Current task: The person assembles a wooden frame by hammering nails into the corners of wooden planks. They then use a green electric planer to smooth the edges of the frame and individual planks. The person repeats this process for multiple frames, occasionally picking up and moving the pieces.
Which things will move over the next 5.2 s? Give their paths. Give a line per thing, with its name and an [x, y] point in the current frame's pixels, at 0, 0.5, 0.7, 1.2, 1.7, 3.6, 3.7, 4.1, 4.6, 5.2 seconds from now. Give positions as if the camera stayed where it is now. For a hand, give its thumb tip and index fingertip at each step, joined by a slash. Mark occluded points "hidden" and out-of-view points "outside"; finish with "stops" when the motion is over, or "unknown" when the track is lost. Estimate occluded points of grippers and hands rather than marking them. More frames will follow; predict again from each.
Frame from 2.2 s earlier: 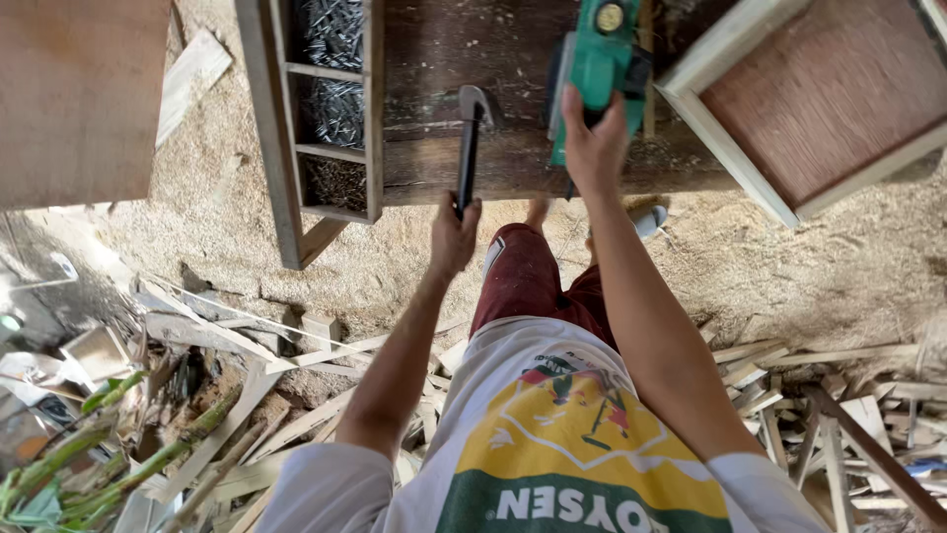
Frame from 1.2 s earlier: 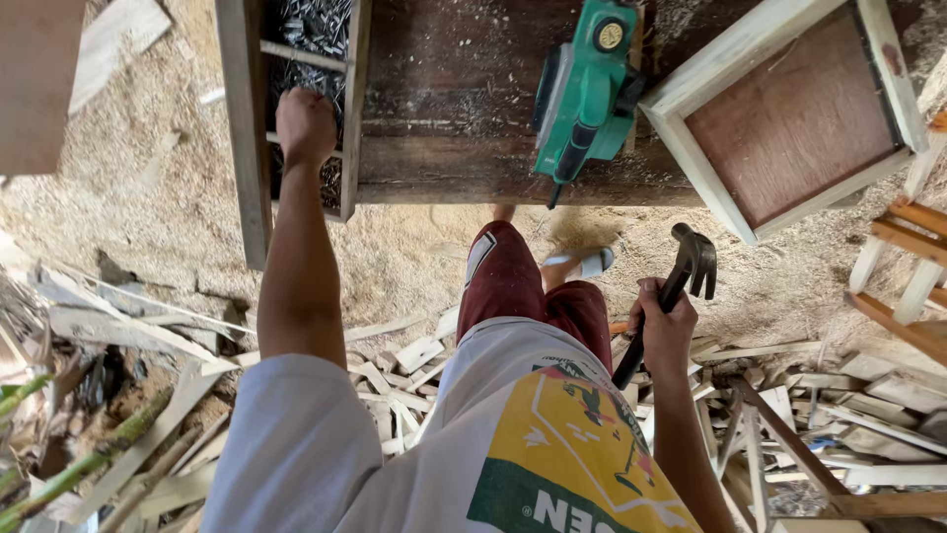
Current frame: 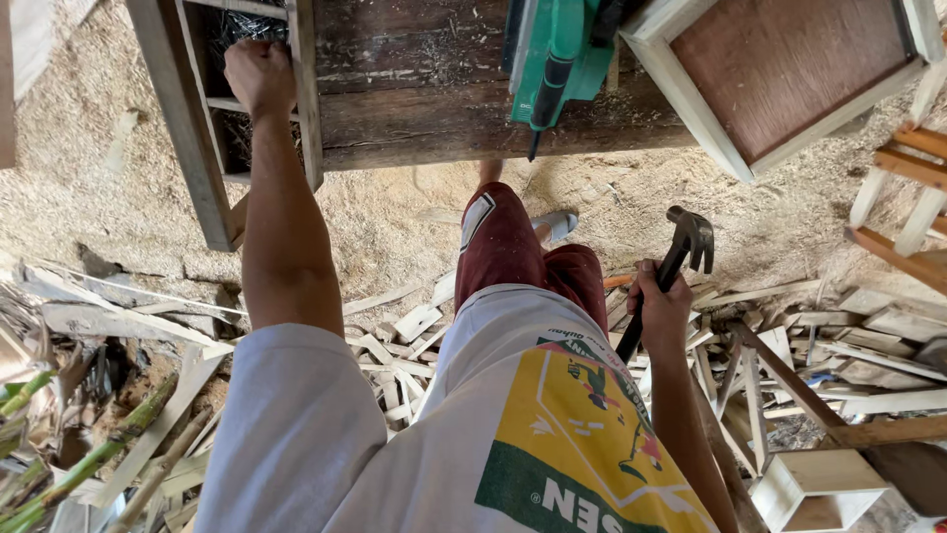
black claw hammer: [664, 275] [672, 269] [673, 270] [748, 246] [788, 224] [945, 70] outside [940, 149] [899, 157] [886, 153]
left hand: [270, 49]/[273, 53] [262, 52]/[250, 40] [327, 34]/[324, 37] [712, 208]/[708, 208] [761, 226]/[767, 223] unknown
right hand: [642, 262]/[635, 271] [651, 258]/[644, 263] [650, 253]/[645, 257] [717, 244]/[708, 247] [776, 244]/[773, 232] [931, 76]/[931, 70] outside [930, 160]/[914, 150] [889, 168]/[868, 168] [878, 164]/[858, 162]

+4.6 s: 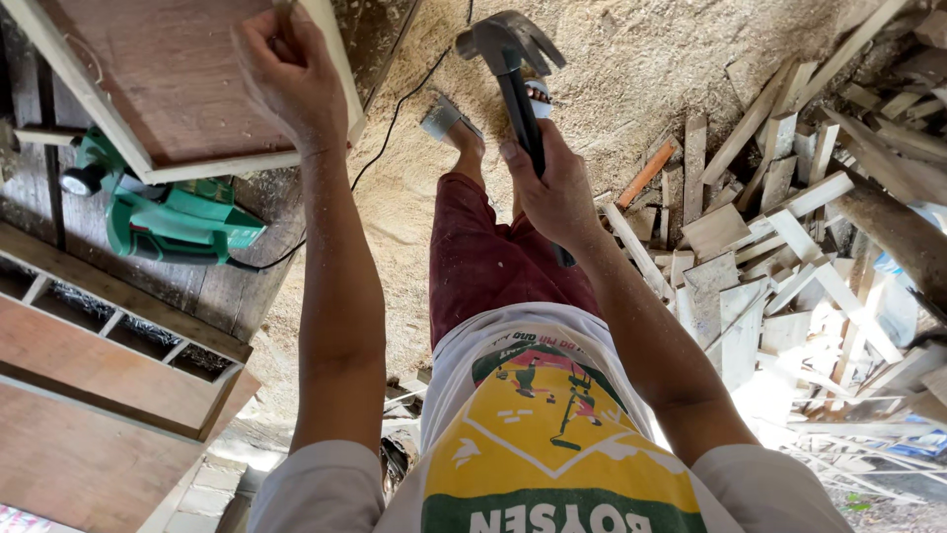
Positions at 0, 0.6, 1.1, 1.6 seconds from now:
black claw hammer: [522, 118] [507, 127] [440, 103] [405, 76]
left hand: [291, 11]/[281, 24] [310, 3]/[301, 33] [323, 1]/[316, 34] [321, 4]/[319, 31]
right hand: [508, 147]/[517, 143] [493, 152]/[502, 145] [428, 88]/[408, 106] [386, 85]/[386, 92]

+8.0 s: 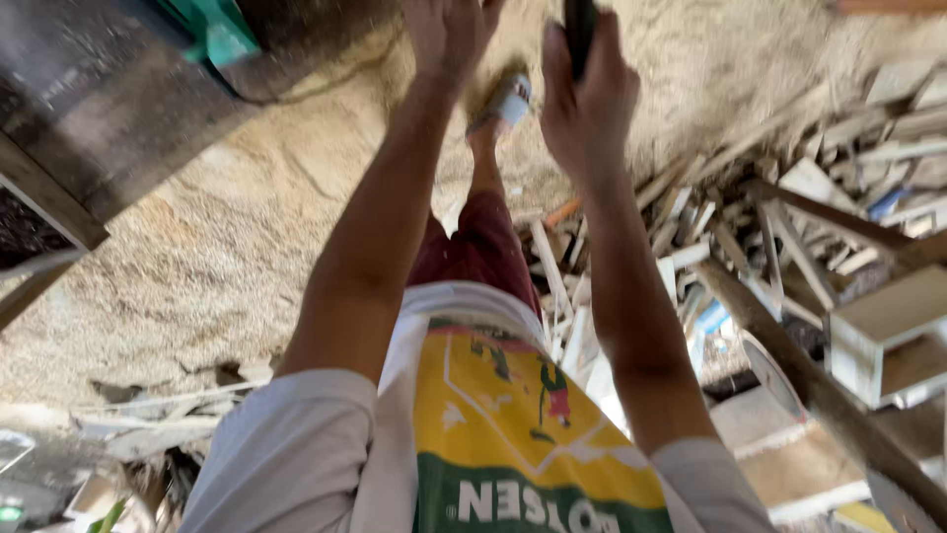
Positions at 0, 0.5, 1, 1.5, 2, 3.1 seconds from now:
black claw hammer: [579, 30] [634, 28] [556, 13] [518, 60] [557, 76] [490, 140]
right hand: [554, 29]/[565, 25] [594, 28]/[596, 16] [543, 33]/[560, 29] [496, 76]/[515, 72] [527, 82]/[545, 91] [458, 167]/[462, 165]

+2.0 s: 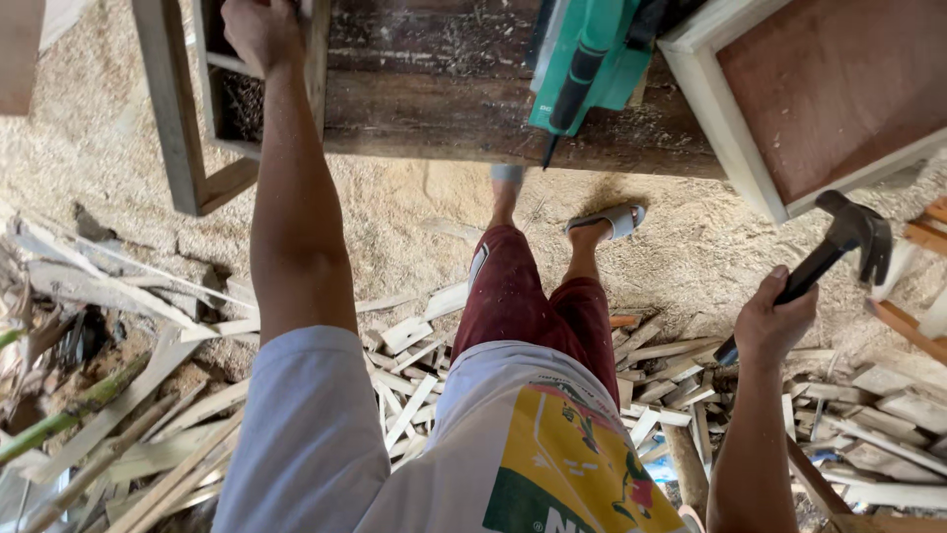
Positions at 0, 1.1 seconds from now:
black claw hammer: [806, 274] [755, 301]
left hand: outside/[277, 24] [730, 291]/[731, 283]
right hand: [780, 265]/[781, 275] [721, 308]/[718, 306]

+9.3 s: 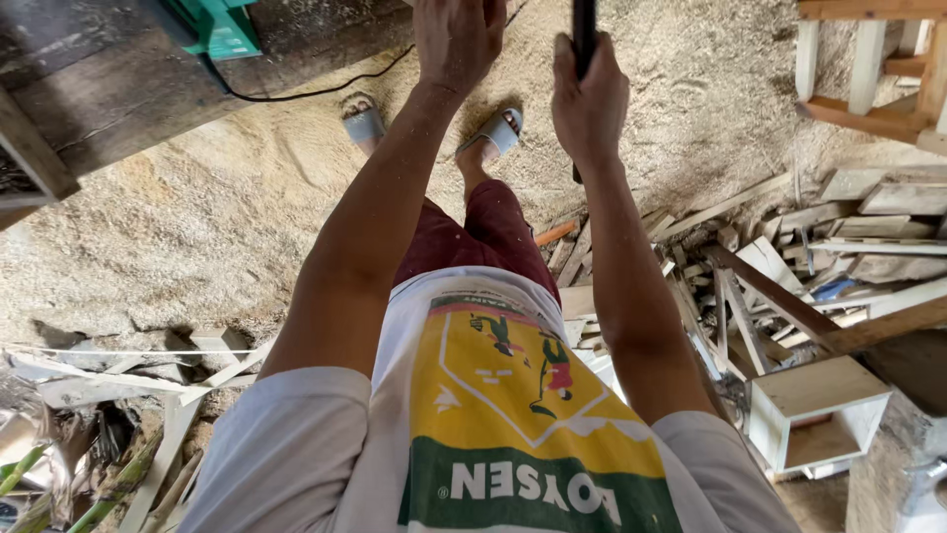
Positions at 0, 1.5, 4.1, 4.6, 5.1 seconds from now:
black claw hammer: [584, 33] outside outside outside hidden
green electric planer: [210, 22] [210, 22] [306, 164] [260, 146] outside
wooden frame with plywood panel: hidden outside outside outside [332, 57]
left hand: outside [223, 136]/[233, 113] outside outside outside
right hand: [561, 56]/[566, 60] [401, 161]/[419, 154] [287, 241]/[302, 210] [223, 232]/[257, 214] outside

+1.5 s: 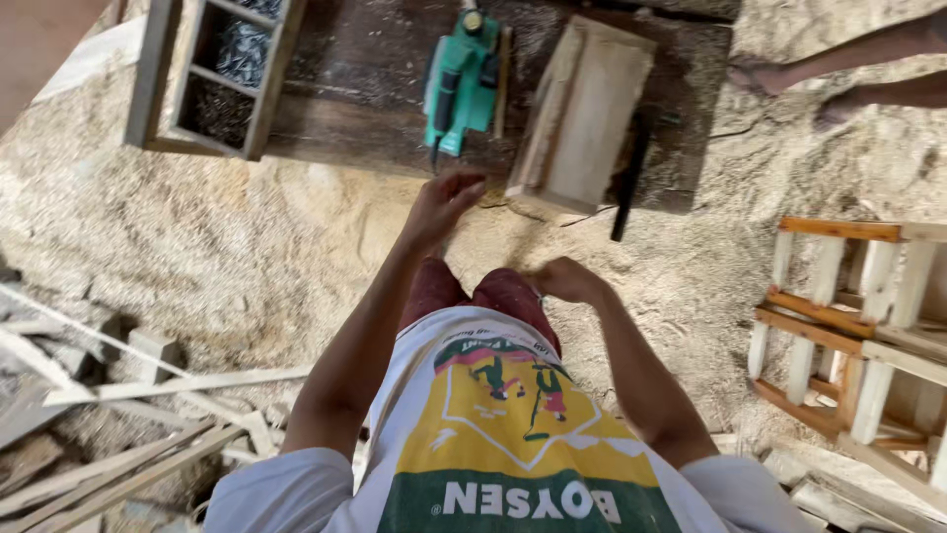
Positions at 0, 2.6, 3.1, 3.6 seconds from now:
green electric planer: [462, 84] [574, 205] [551, 187] [586, 96]
wooden frame with plywood panel: [582, 118] [593, 118] [596, 122] [557, 175]
left hand: [475, 186]/[479, 178] [563, 73]/[576, 64] [555, 84]/[561, 76] [538, 60]/[539, 59]
right hand: [535, 259]/[544, 262] [607, 233]/[575, 232] [546, 219]/[532, 226] [633, 68]/[618, 89]

